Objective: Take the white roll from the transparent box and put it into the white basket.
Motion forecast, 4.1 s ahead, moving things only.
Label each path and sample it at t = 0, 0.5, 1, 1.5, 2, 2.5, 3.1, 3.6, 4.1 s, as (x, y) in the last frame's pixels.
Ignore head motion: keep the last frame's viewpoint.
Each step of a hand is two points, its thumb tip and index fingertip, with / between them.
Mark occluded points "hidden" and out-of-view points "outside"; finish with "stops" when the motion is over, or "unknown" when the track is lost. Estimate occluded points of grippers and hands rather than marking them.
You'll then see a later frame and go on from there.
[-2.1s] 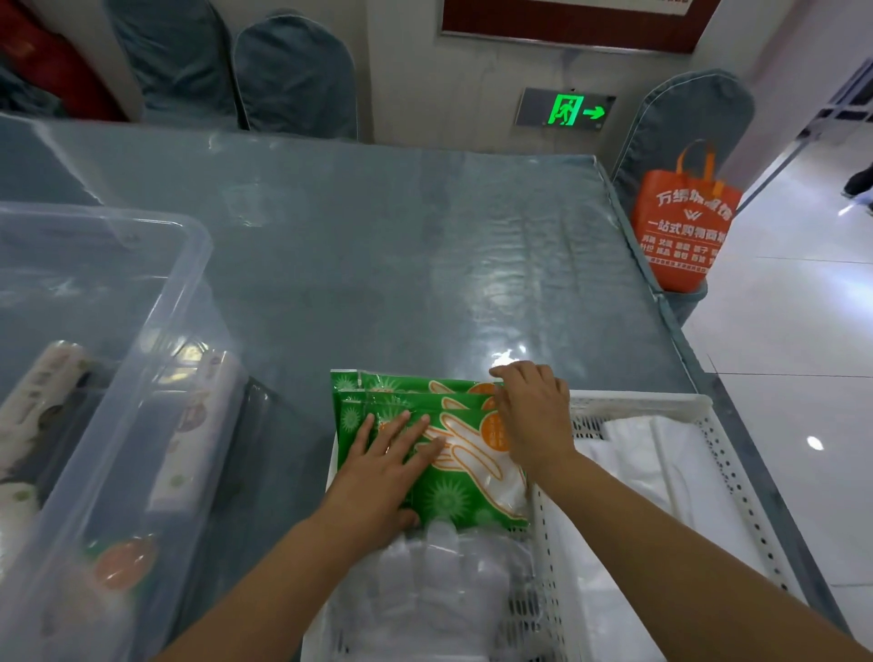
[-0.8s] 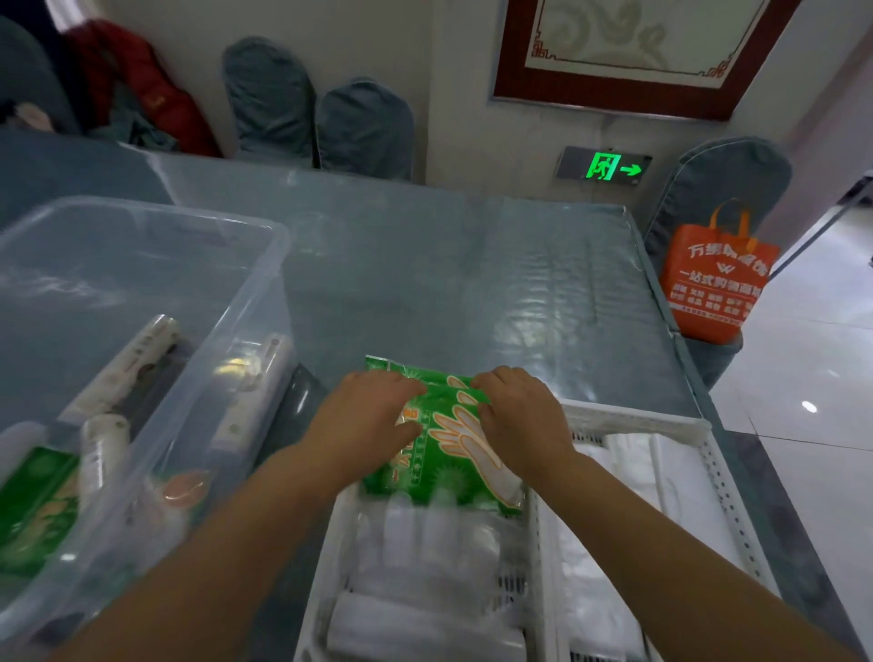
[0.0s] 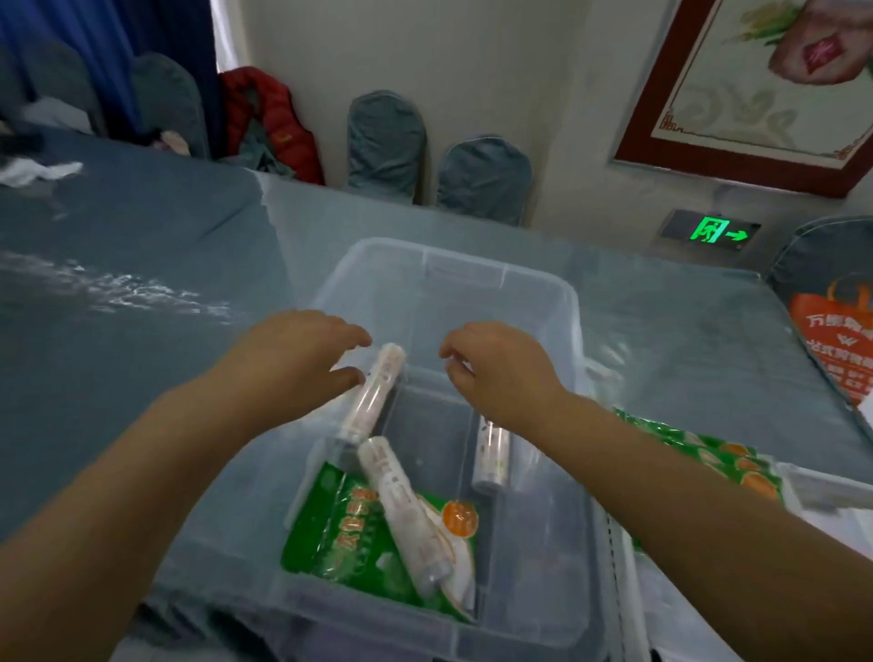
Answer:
white printed roll: (405, 516) (397, 510) (367, 320) (356, 241) (360, 251) (370, 262) (645, 305) (808, 491) (764, 648)
white printed roll: (372, 393) (372, 393) (372, 393) (372, 393) (380, 404) (420, 374) (756, 370) (864, 523) (787, 503)
left hand: (368, 366)/(378, 329) (312, 382)/(330, 359) (362, 356)/(358, 309) (364, 269)/(354, 263) (366, 276)/(354, 265) (375, 289)/(358, 274) (628, 355)/(611, 310) (783, 517)/(770, 465) (733, 655)/(722, 594)
right hand: (452, 357)/(445, 352) (361, 515)/(386, 476) (359, 310)/(367, 301) (377, 385)/(375, 381) (356, 400)/(387, 397) (389, 371)/(418, 371) (732, 399)/(760, 393) outside (817, 542)/(813, 517)

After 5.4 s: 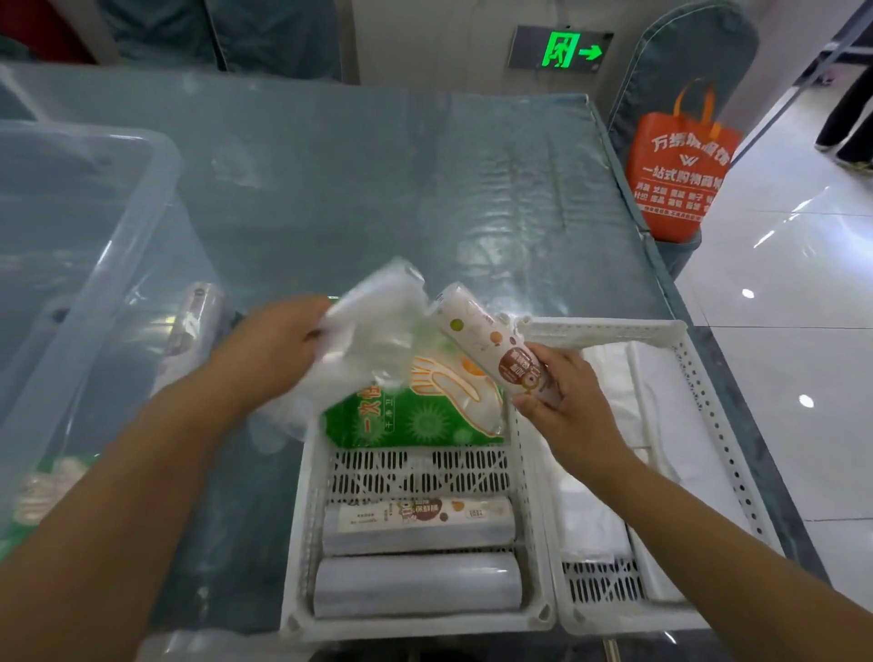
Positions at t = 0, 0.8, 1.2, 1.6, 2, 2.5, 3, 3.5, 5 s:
white printed roll: (510, 358) (407, 473) (417, 464) (415, 467) stops
clear disposable plastic gloves: (352, 344) (316, 350) (328, 365) (331, 371) (421, 390) (430, 407) (421, 413) (425, 410) (411, 428)
left hand: (320, 329)/(322, 335) (260, 357)/(266, 362) (274, 373)/(280, 380) (279, 381)/(284, 386) (360, 376)/(361, 380) (388, 408)/(400, 342) (390, 417)/(380, 359) (346, 353)/(333, 315) (393, 510)/(354, 446)
right hand: (511, 397)/(519, 349) (429, 554)/(431, 514) (432, 579)/(447, 524) (429, 482)/(426, 444) (497, 445)/(489, 415) (483, 438)/(473, 384) (466, 422)/(454, 384) (481, 368)/(482, 329) (469, 484)/(466, 444)

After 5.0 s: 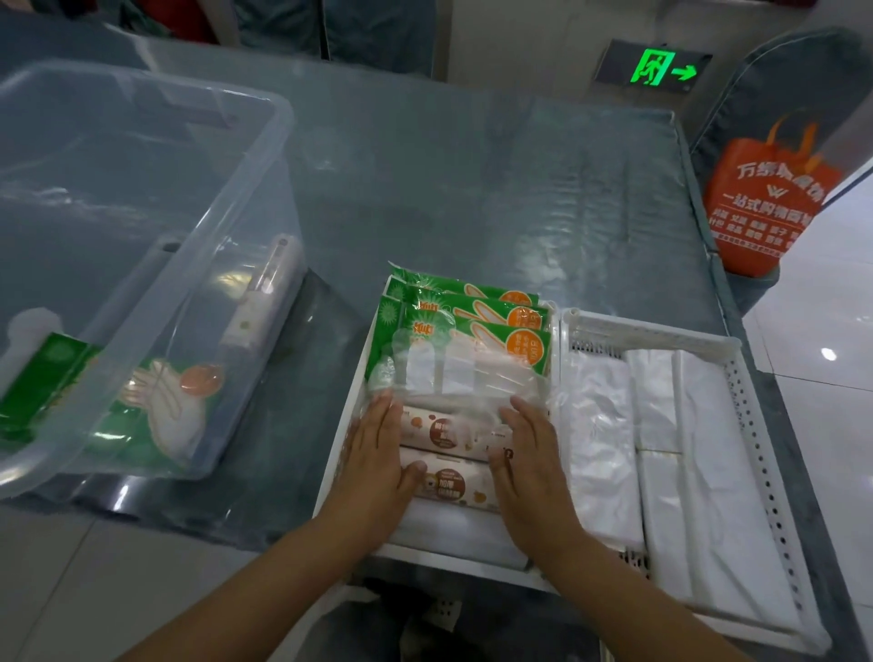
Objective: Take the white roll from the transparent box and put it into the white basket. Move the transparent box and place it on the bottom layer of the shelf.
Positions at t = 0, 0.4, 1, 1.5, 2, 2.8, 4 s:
transparent plastic storage box: (130, 273) (130, 273) (130, 273) (51, 291) (41, 215) outside outside
left hand: (421, 453)/(395, 390) (386, 412)/(389, 362) outside outside outside unknown
right hand: (494, 444)/(497, 408) (473, 437)/(470, 403) (94, 239)/(153, 210) (128, 291)/(176, 265) (120, 318)/(203, 270) unknown

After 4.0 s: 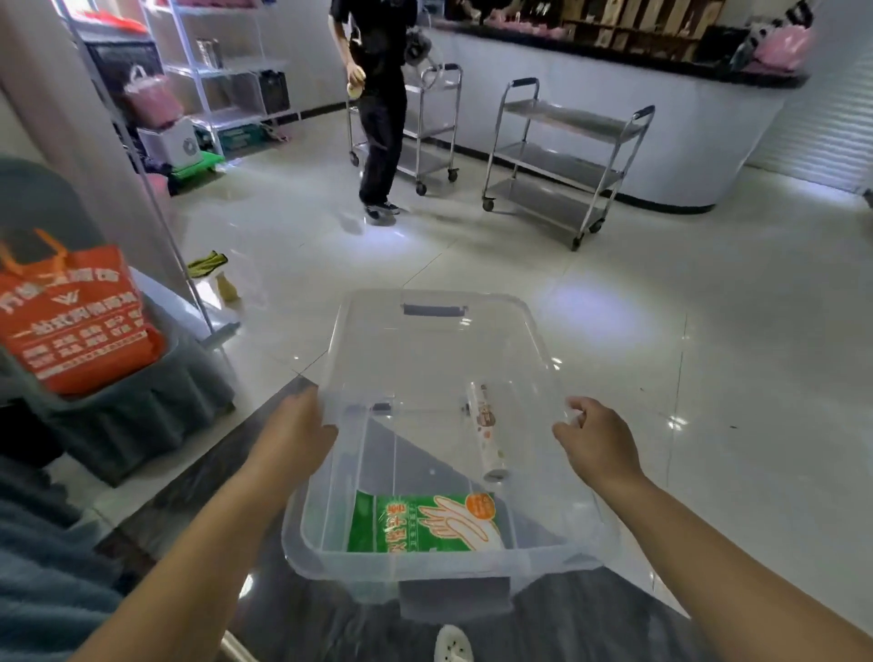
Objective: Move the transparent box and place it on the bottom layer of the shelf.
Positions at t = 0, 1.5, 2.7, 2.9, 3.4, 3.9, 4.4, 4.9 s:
transparent plastic storage box: (439, 440) (312, 162) (293, 91) (286, 84) (278, 68) (271, 63) (250, 63) (235, 79)
left hand: (328, 425)/(325, 409) (266, 145)/(259, 145) (264, 80)/(256, 80) (259, 74)/(253, 74) (252, 60)/(248, 59) (249, 55)/(245, 57) (231, 60)/(228, 57) (218, 79)/(216, 79)
right hand: (556, 422)/(566, 398) (351, 133)/(354, 133) (317, 72)/(318, 73) (310, 68)/(311, 69) (298, 55)/(300, 57) (288, 50)/(290, 52) (267, 53)/(270, 54) (252, 74)/(253, 72)

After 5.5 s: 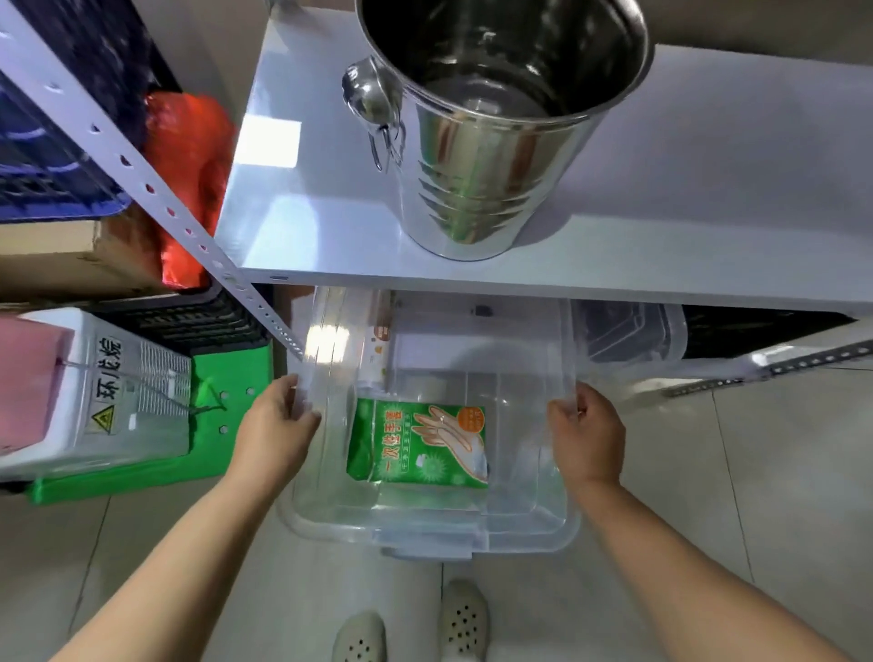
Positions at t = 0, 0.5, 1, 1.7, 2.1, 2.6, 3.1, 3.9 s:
transparent plastic storage box: (434, 403) (435, 372) (441, 375) (417, 373) (402, 385) (389, 391) (416, 384) (425, 318)
transparent plastic box lid: (628, 332) (628, 332) (621, 337) (564, 381) (474, 380) (435, 375) (432, 372) (418, 315)
left hand: (316, 412)/(298, 374) (304, 457)/(313, 466) (310, 462)/(323, 470) (313, 481)/(316, 461) (283, 490)/(290, 483) (276, 487)/(278, 466) (316, 473)/(297, 445) (339, 334)/(321, 326)
right hand: (557, 407)/(555, 411) (550, 360)/(562, 349) (665, 324)/(646, 324) (494, 444)/(528, 410) (322, 494)/(339, 441) (312, 494)/(309, 468) (533, 456)/(537, 462) (510, 339)/(522, 336)

